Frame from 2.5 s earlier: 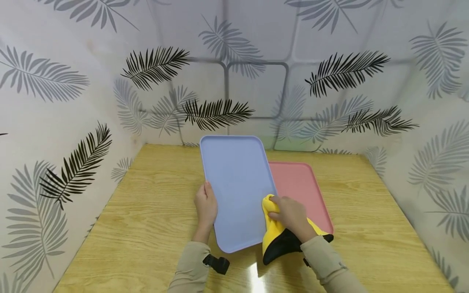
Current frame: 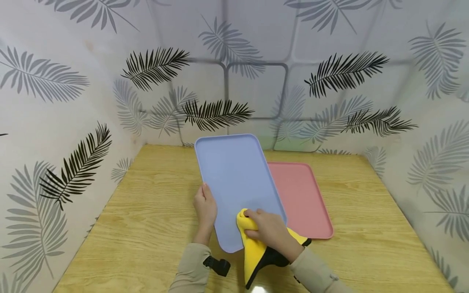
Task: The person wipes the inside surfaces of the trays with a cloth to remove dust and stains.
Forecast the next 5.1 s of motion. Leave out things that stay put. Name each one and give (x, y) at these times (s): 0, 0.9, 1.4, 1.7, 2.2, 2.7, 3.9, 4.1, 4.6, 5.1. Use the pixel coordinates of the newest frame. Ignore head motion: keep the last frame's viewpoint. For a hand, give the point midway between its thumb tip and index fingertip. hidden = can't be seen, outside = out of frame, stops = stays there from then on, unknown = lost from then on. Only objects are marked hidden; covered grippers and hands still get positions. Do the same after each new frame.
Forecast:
blue tray: (238, 190) (235, 190) (231, 188) (226, 187) (222, 188) (222, 189) (220, 192) (220, 192) (220, 196) (221, 197)
yellow and black cloth: (262, 245) (290, 234) (289, 231) (293, 234) (296, 235) (297, 236) (294, 240) stops
left hand: (211, 187) (210, 186) (202, 181) (198, 177) (199, 171) (200, 172) (199, 178) (198, 180) stops
right hand: (244, 217) (272, 207) (276, 199) (279, 200) (281, 200) (282, 202) (279, 206) stops

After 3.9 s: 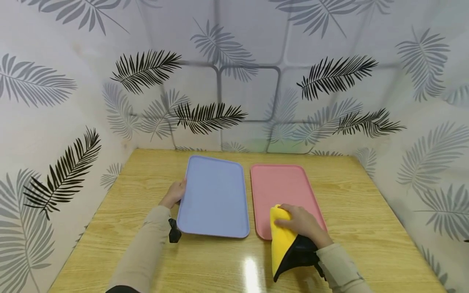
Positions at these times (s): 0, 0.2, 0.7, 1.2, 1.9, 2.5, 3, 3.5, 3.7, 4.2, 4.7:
left hand: (193, 181) (192, 183) (189, 186) (189, 185) (196, 181) (234, 177) (251, 185) (254, 195) (253, 195) (257, 194) (258, 193)

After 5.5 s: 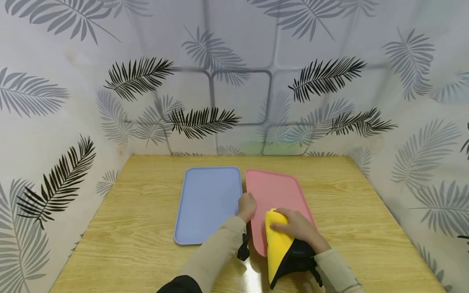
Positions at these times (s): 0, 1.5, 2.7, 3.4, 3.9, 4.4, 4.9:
pink tray: (281, 210) (275, 226) (284, 229) (279, 224) (271, 223) (268, 222) (272, 222)
yellow and black cloth: (285, 247) (271, 212) (266, 202) (273, 199) (288, 195) (298, 195) (292, 198)
left hand: (251, 191) (244, 202) (255, 204) (246, 203) (241, 201) stops
right hand: (269, 212) (264, 180) (253, 170) (266, 169) (282, 167) (289, 169) (281, 171)

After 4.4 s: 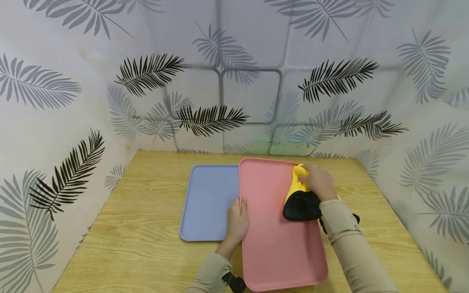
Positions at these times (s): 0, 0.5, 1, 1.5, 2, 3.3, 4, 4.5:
yellow and black cloth: (305, 196) (299, 199) (283, 202) (268, 207) (266, 208) (297, 202) (301, 205) (292, 206)
right hand: (297, 169) (288, 171) (271, 172) (255, 175) (251, 176) (285, 174) (289, 177) (277, 176)

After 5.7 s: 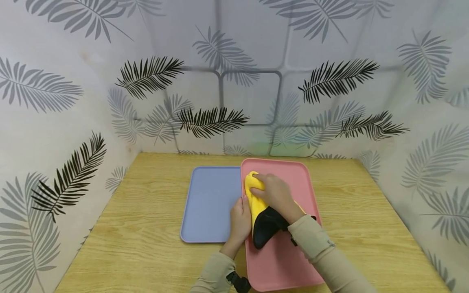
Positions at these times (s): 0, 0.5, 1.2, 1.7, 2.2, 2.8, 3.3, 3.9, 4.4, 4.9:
pink tray: (281, 221) (276, 220) (269, 217) (271, 216) (271, 217) (273, 218) (275, 215) (268, 214) stops
yellow and black cloth: (267, 212) (282, 208) (303, 208) (300, 210) (284, 214) (262, 223) (265, 220) (288, 215) (308, 212) (297, 219)
left hand: (248, 197) (243, 197) (237, 195) (240, 194) (240, 194) (242, 192) (240, 193) (235, 194) stops
right hand: (252, 180) (267, 179) (288, 180) (282, 182) (265, 184) (243, 189) (247, 188) (270, 185) (288, 184) (278, 190)

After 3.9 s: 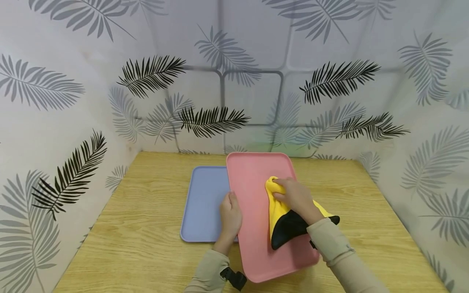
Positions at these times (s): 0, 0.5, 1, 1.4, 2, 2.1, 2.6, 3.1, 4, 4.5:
pink tray: (269, 214) (267, 213) (267, 213) (265, 212) (266, 212) (266, 212) (267, 210) (259, 208) (258, 206) (256, 205)
yellow and black cloth: (289, 215) (308, 213) (298, 220) (280, 223) (259, 231) (259, 231) (265, 228) (286, 221) (293, 224) (278, 233)
left hand: (236, 193) (235, 191) (236, 191) (235, 191) (236, 191) (236, 191) (235, 193) (229, 192) stops
right hand: (271, 185) (288, 185) (278, 190) (262, 192) (240, 196) (240, 196) (250, 196) (270, 191) (276, 196) (257, 203)

